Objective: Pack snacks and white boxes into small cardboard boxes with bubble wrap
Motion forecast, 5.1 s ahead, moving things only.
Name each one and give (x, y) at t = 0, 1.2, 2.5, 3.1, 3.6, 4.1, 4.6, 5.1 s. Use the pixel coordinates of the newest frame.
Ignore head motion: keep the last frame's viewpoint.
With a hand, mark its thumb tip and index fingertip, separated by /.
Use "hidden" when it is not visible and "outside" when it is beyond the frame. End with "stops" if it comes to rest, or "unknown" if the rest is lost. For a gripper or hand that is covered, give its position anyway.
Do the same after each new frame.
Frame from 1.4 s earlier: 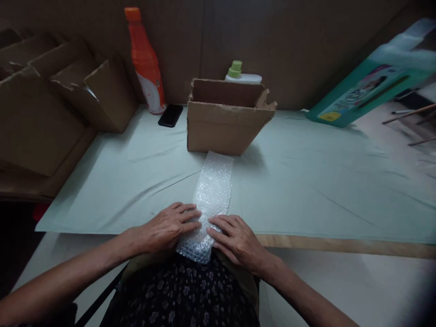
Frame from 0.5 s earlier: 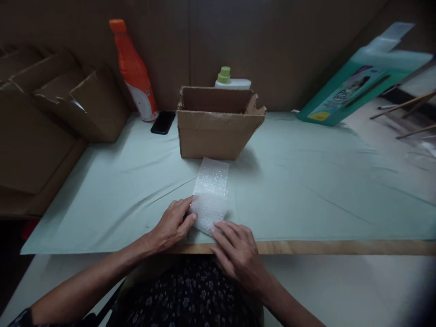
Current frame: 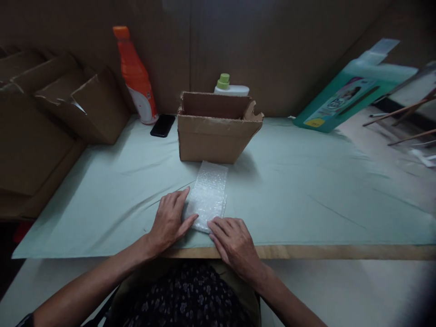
small cardboard box with snack packets: (215, 129) (215, 129) (218, 130) (219, 125) (224, 132) (185, 151) (90, 162) (54, 153)
bubble wrap sheet: (207, 202) (207, 197) (272, 114) (224, 133) (151, 136) (51, 139) stops
left hand: (193, 213)/(192, 188) (196, 200)/(197, 187) (191, 144)/(197, 141) (187, 131)/(190, 113) (207, 142)/(193, 123) unknown
right hand: (213, 232)/(206, 226) (213, 218)/(207, 208) (285, 116)/(277, 112) (241, 115)/(241, 116) (238, 144)/(242, 143) (210, 161)/(212, 156) (130, 153)/(130, 137) (110, 179)/(103, 158)

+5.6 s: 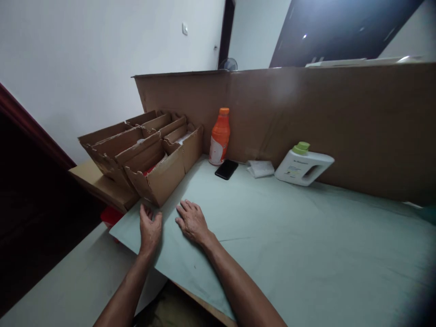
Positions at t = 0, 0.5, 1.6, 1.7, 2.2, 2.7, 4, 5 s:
bubble wrap sheet: (159, 163) (159, 163) (159, 163) (159, 163) (159, 163) (159, 163) (159, 163) (234, 138)
left hand: (160, 209)/(147, 200) (164, 219)/(152, 207) (162, 220)/(154, 206) (162, 220)/(154, 206) (162, 220)/(155, 207) (162, 220)/(155, 207) (164, 220)/(157, 209) (166, 222)/(170, 216)
right hand: (176, 218)/(174, 208) (189, 232)/(188, 219) (195, 224)/(191, 220) (195, 224)/(191, 220) (195, 225)/(190, 220) (195, 224)/(190, 220) (187, 183)/(183, 180) (236, 127)/(228, 123)

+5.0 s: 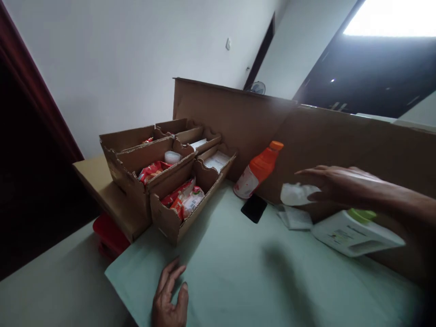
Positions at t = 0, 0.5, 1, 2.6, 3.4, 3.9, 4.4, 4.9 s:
bubble wrap sheet: (298, 193) (312, 224) (326, 256) (326, 256) hidden hidden hidden hidden
bubble wrap sheet: (217, 161) (211, 163) (294, 175) hidden hidden hidden hidden hidden
bubble wrap sheet: (172, 157) (172, 157) (172, 157) hidden hidden hidden (278, 226) hidden
right hand: (301, 179)/(292, 171) (214, 165)/(212, 163) (306, 176)/(304, 173) unknown

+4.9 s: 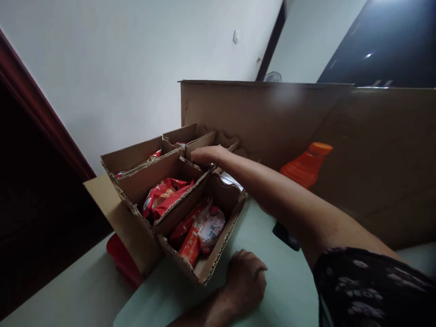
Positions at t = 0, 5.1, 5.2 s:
folded bubble wrap piece: hidden (207, 144) (275, 174)
right hand: (197, 167)/(196, 169) (222, 146)/(225, 134) (300, 176)/(295, 163)

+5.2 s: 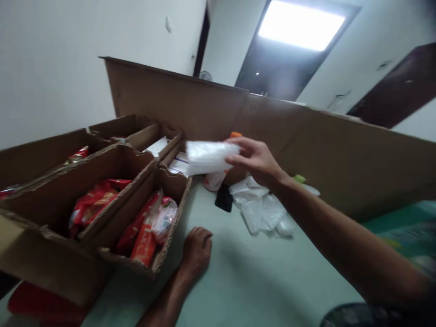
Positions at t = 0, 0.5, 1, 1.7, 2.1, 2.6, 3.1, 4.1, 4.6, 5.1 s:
small cardboard box with snack packets: (146, 225) (146, 225) (146, 225) (146, 225) (146, 225) (154, 228) (167, 301) (262, 278) (270, 285) (302, 283)
bubble wrap sheet: (254, 213) (254, 213) (258, 221) (263, 218) (269, 222) (269, 222) (269, 222) (279, 223) outside outside
folded bubble wrap piece: (211, 156) (271, 190) stops
left hand: (208, 239)/(215, 238) (212, 242)/(212, 242) (257, 255)/(262, 236) (258, 239)/(260, 223) (253, 261)/(257, 237) (169, 276)/(168, 274) outside outside/(222, 304) outside/(223, 315) (258, 312)/(249, 308)
right hand: (226, 155)/(224, 145) (308, 209)/(302, 203) (272, 232)/(269, 217) (282, 245)/(277, 229) (288, 254)/(279, 244) (268, 275)/(257, 268) outside/(238, 290) (284, 233)/(274, 226) outside/(387, 320) unknown

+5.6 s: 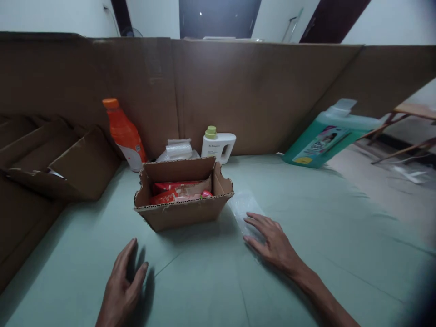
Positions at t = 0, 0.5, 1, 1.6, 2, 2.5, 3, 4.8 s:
bubble wrap sheet: (247, 211) (201, 275) (175, 316) (188, 281) (191, 284) (197, 279) (190, 288) (174, 299)
left hand: (145, 258)/(138, 239) (179, 306)/(180, 275) (162, 321)/(169, 286) (149, 295)/(151, 267) (146, 283)/(138, 253) (175, 294)/(178, 262) outside/(178, 323) outside/(145, 296)
right hand: (244, 234)/(239, 220) (224, 314)/(212, 306) outside (226, 289)/(226, 283) (234, 290)/(230, 268) (241, 287)/(230, 266) (239, 308)/(228, 306) (187, 244)/(178, 230)

